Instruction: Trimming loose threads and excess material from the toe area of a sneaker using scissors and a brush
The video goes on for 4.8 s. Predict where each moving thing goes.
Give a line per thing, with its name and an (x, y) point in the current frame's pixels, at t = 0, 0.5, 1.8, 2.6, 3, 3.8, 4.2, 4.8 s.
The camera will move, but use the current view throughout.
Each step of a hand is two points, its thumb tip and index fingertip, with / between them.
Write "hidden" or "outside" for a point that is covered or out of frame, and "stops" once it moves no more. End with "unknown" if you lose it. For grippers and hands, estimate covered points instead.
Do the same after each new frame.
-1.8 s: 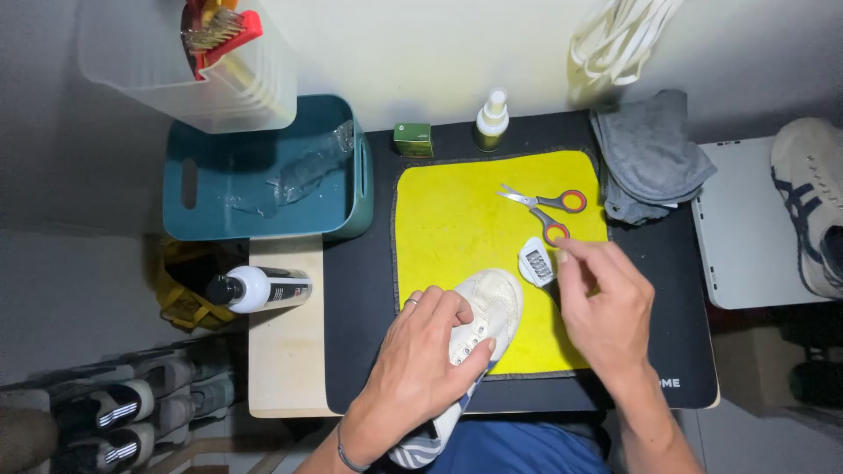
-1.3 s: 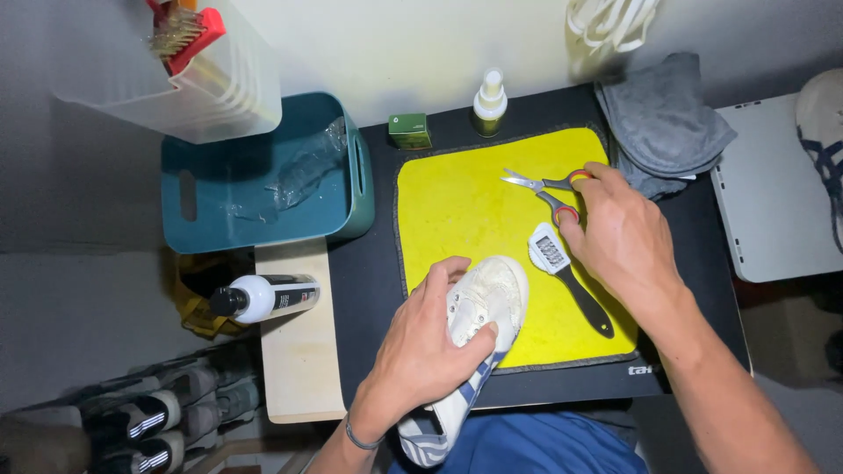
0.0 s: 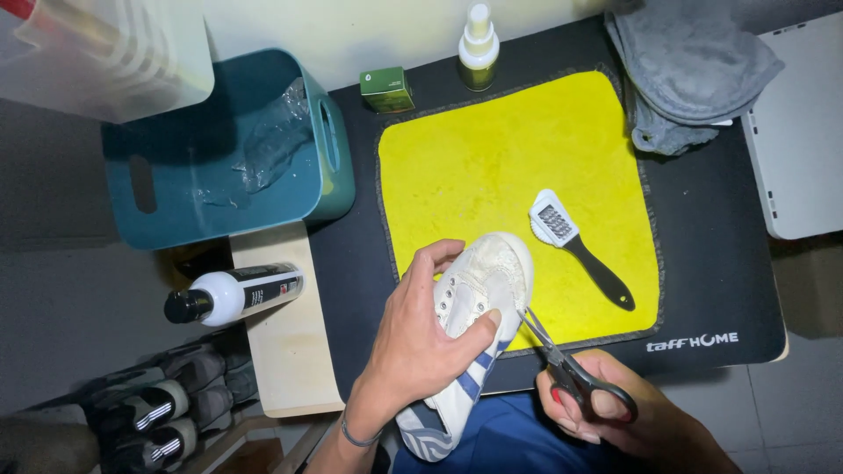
scissors with gray and red handles: (561, 363) (552, 366) (539, 360) (542, 376) (536, 345) (533, 346) stops
left hand: (499, 319)/(460, 253) (489, 315)/(456, 257) (470, 315)/(439, 258) (469, 315)/(436, 258) (476, 317)/(429, 266) stops
right hand: (600, 396)/(579, 421) (587, 391)/(563, 418) (578, 382)/(553, 412) (553, 420)/(551, 416) (529, 371)/(571, 370) (527, 364)/(563, 378) (521, 369)/(560, 374) (524, 360)/(562, 377)

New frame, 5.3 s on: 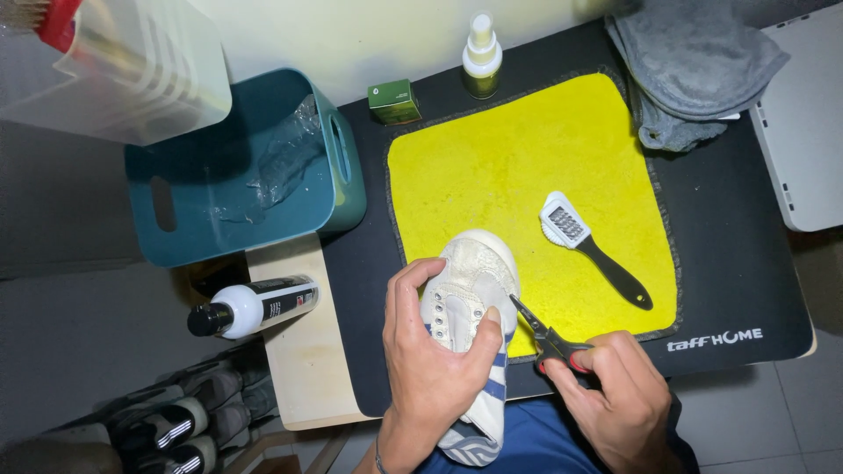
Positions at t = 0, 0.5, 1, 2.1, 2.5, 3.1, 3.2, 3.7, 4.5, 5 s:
white sneaker with blue stripes: (470, 338) (473, 340) (473, 341) (477, 340) (478, 339) (481, 340) (482, 341) (483, 342) (490, 345) (490, 347)
left hand: (496, 314)/(439, 265) (498, 318)/(441, 270) (500, 318)/(442, 268) (500, 318)/(445, 269) (504, 319)/(446, 270) (504, 321)/(448, 270) (506, 322)/(450, 271) (506, 322)/(454, 272) (519, 330)/(466, 273) (519, 332)/(464, 274)
right hand: (544, 358)/(581, 374) (536, 363)/(576, 370) (536, 361)/(575, 371) (538, 348)/(575, 367) (538, 345)/(578, 366) (541, 344)/(579, 364) (539, 344)/(580, 362) (542, 344)/(580, 362) (552, 341)/(590, 358) (553, 349)/(593, 360)

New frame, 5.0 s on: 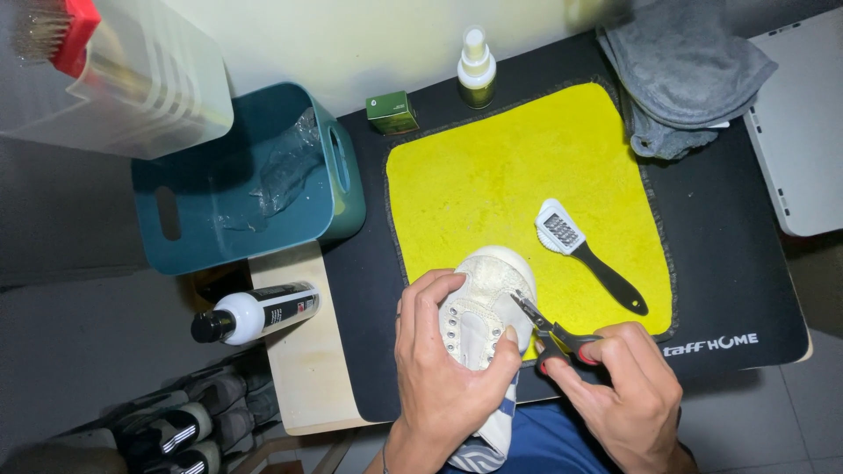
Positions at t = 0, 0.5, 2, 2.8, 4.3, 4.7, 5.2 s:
white sneaker with blue stripes: (483, 352) (485, 352) (497, 351) (501, 350) (472, 341) stops
scissors with gray and red handles: (553, 334) (558, 334) (592, 318) (596, 310) (572, 258) (558, 254) (579, 248)
left hand: (512, 337)/(458, 280) (513, 337)/(463, 280) (532, 342)/(486, 283) (538, 343)/(487, 281) (495, 310)/(440, 254) (452, 244)/(435, 211) (456, 193)/(457, 199)
right hand: (547, 353)/(586, 364) (556, 350)/(594, 363) (606, 342)/(638, 329) (616, 335)/(639, 315) (575, 312)/(611, 280) (571, 284)/(610, 274) (585, 292)/(619, 268)

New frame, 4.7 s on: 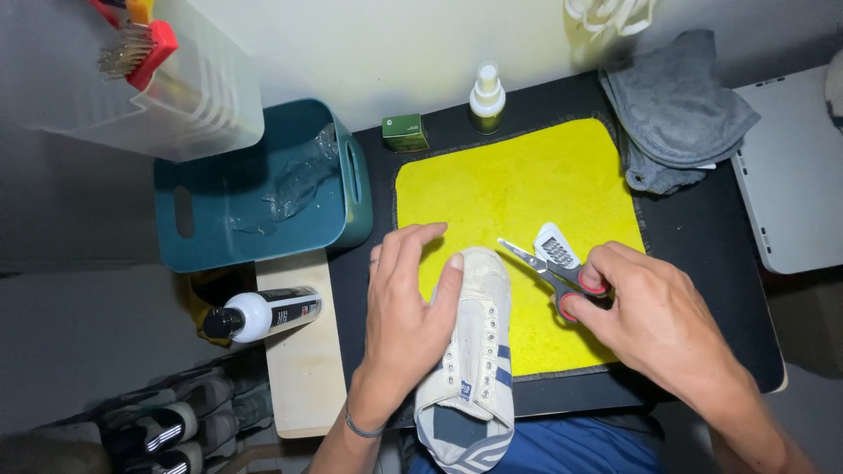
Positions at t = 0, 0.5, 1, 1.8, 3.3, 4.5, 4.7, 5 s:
white sneaker with blue stripes: (469, 358) (468, 358) (469, 354) (470, 353) (453, 362) stops
scissors with gray and red handles: (556, 278) (575, 273) (556, 334) (562, 349) (524, 359) (515, 353) stops
left hand: (458, 262)/(443, 230) (465, 215)/(465, 220) (462, 276)/(466, 252) (454, 285)/(437, 259) (478, 321)/(444, 257) (474, 321)/(440, 252) (475, 319)/(440, 251) (463, 313)/(436, 250)
right hand: (566, 307)/(604, 300) (580, 315)/(612, 294) (518, 347)/(510, 306) (519, 364)/(513, 317) (524, 381)/(556, 378) (514, 374)/(545, 377) (521, 365)/(547, 374) (517, 379)/(550, 380)

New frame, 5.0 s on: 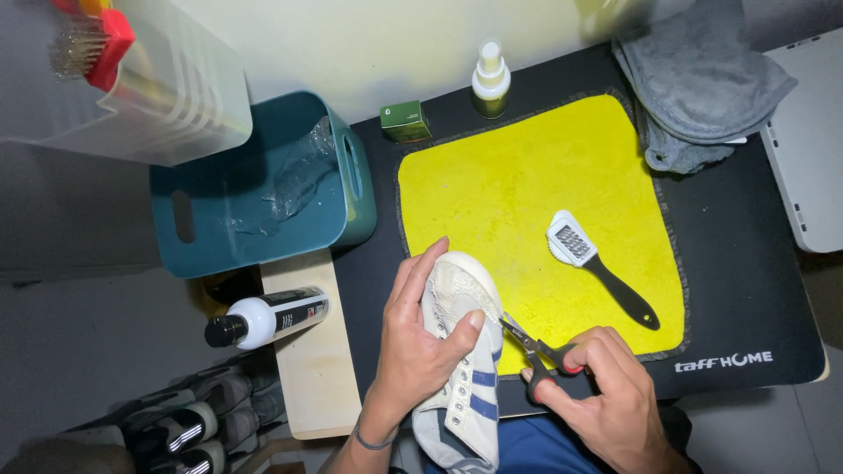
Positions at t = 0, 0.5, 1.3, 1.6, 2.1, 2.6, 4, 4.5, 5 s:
white sneaker with blue stripes: (464, 361) (460, 362) (465, 363) (466, 363) (471, 364) (478, 365) (496, 371) stops
scissors with gray and red handles: (536, 352) (522, 351) (522, 352) (526, 357) (533, 358) (549, 357) (552, 353) stops
left hand: (478, 311)/(446, 245) (470, 309)/(443, 243) (464, 310)/(452, 246) (463, 312)/(454, 247) (477, 312)/(452, 242) (485, 315)/(446, 247) (506, 327)/(452, 253) stops
right hand: (537, 375)/(573, 376) (521, 370)/(558, 374) (519, 377)/(558, 375) (521, 379)/(567, 378) (528, 384)/(574, 379) (550, 375)/(583, 382) (548, 378)/(587, 373) (548, 376)/(587, 371) (552, 374)/(598, 372)

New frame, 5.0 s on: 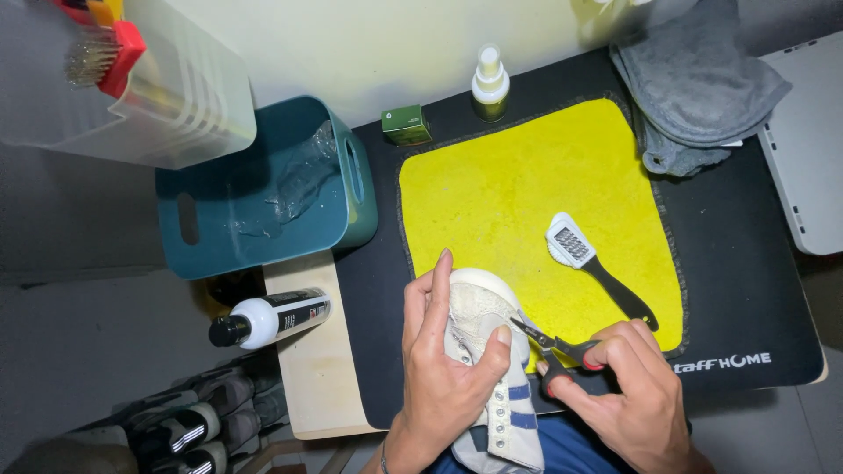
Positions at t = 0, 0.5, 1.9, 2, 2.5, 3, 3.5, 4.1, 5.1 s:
white sneaker with blue stripes: (491, 370) (494, 370) (499, 372) (498, 372) (503, 373) (504, 375) (504, 377) (509, 381) (515, 384)
scissors with gray and red handles: (552, 349) (561, 345) (577, 343) (573, 344) (559, 347) (555, 349) (557, 350) (563, 352) (564, 353)
left hand: (502, 329)/(446, 256) (505, 333)/(448, 255) (514, 335)/(463, 254) (515, 333)/(464, 254) (519, 333)/(463, 256) (520, 340)/(460, 259) (521, 343)/(460, 260) (527, 349)/(462, 270) (533, 356)/(473, 275)
right hand: (549, 374)/(594, 371) (557, 369)/(594, 362) (576, 376)/(618, 363) (574, 373)/(615, 363) (555, 375)/(595, 363) (553, 370)/(594, 376) (556, 373)/(594, 374) (563, 376)/(608, 379) (566, 380)/(614, 378)

